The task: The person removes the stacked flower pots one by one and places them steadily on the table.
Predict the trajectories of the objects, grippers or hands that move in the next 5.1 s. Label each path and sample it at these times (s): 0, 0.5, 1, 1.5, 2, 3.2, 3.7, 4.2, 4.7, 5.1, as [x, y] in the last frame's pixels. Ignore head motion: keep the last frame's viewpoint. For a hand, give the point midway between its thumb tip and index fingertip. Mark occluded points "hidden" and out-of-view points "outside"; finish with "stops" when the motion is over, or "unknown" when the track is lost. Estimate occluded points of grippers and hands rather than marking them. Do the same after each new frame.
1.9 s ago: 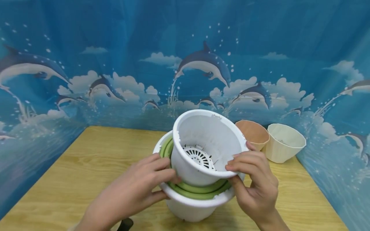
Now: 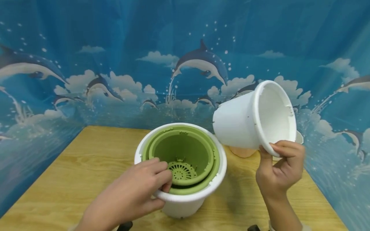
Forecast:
small white round flower pot: [254, 119] [247, 124] [240, 129] [238, 132] [232, 138] [225, 149] [223, 143] [221, 142] [216, 134] [214, 132]
left hand: [162, 196] [159, 197] [156, 200] stops
right hand: [269, 146] [256, 143] [248, 142] [244, 143] [236, 146] [222, 154] [220, 160] [222, 159] [217, 153] [218, 152]

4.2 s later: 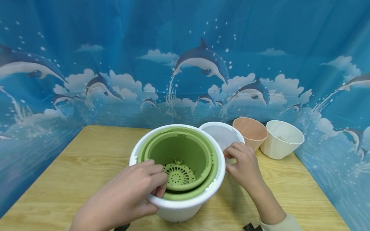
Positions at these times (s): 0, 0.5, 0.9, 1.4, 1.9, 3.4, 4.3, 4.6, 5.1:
small white round flower pot: [222, 141] [217, 133] [215, 131] [218, 128] stops
medium green flower pot: [177, 161] [178, 161] [178, 161] [178, 162] [178, 161] [191, 160] [195, 160] stops
large green flower pot with label: [177, 167] [178, 168] [178, 167] [178, 168] [178, 168] [190, 168] [189, 194] stops
large white round flower pot: [177, 174] [178, 174] [178, 174] [178, 175] [178, 175] [189, 174] stops
left hand: [155, 201] [155, 201] [156, 200] [156, 201] [158, 201] [163, 193] stops
right hand: [223, 158] [218, 152] [218, 151] [214, 157] [203, 177] [208, 184] [211, 182] [214, 177] [209, 184]

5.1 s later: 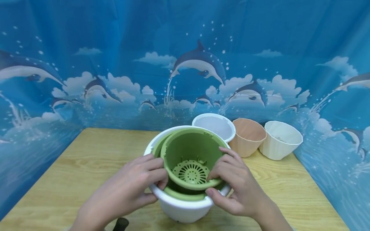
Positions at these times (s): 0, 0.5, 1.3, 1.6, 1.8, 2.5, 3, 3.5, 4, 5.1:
medium green flower pot: [194, 160] [194, 160] [195, 160] [196, 159] [195, 158] [200, 155] [205, 147] [219, 138] [232, 134] [263, 123]
large green flower pot with label: [186, 196] [186, 196] [186, 196] [186, 197] [186, 197] [186, 196] [183, 187] [186, 175] [188, 169] [191, 164]
right hand: [206, 186] [215, 182] [213, 180] [216, 179] [214, 180] [215, 179] [221, 175] [238, 173] [251, 169] [275, 154]

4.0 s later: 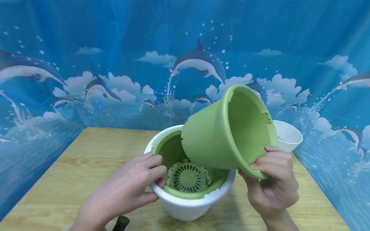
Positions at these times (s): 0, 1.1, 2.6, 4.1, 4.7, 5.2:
medium green flower pot: [231, 133] [261, 122] [272, 142] [267, 179] [274, 175] [281, 174]
right hand: [249, 168] [273, 153] [275, 140] [246, 174] [248, 170] [254, 168]

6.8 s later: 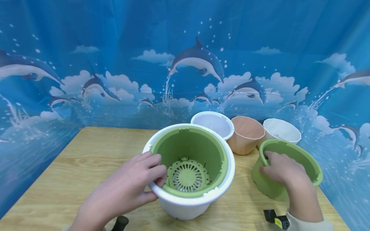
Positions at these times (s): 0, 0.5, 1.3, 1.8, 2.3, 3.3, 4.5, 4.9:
left hand: [158, 190] [158, 190] [160, 191] [160, 191] [160, 191] [164, 197] [160, 199] [161, 195]
right hand: [262, 161] [258, 154] [211, 176] [204, 191] [205, 191] [205, 193] [206, 195] [207, 191]

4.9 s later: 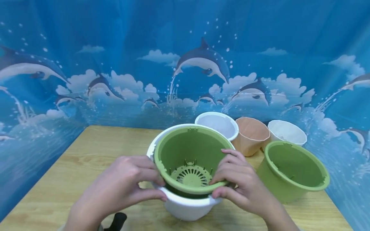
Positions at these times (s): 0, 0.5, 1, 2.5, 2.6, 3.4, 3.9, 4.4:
large green flower pot with label: [194, 162] [197, 163] [198, 163] [214, 135] [217, 134] [237, 125] [258, 129] [260, 137]
large white round flower pot: [190, 176] [193, 178] [194, 180] [183, 174] [183, 174] [178, 171] [169, 169] [162, 166]
left hand: [166, 195] [170, 196] [171, 198] [172, 202] [172, 203] [171, 203] [169, 201] [165, 197]
right hand: [212, 192] [217, 189] [217, 181] [240, 174] [243, 176] [280, 172] [285, 166] [285, 157]

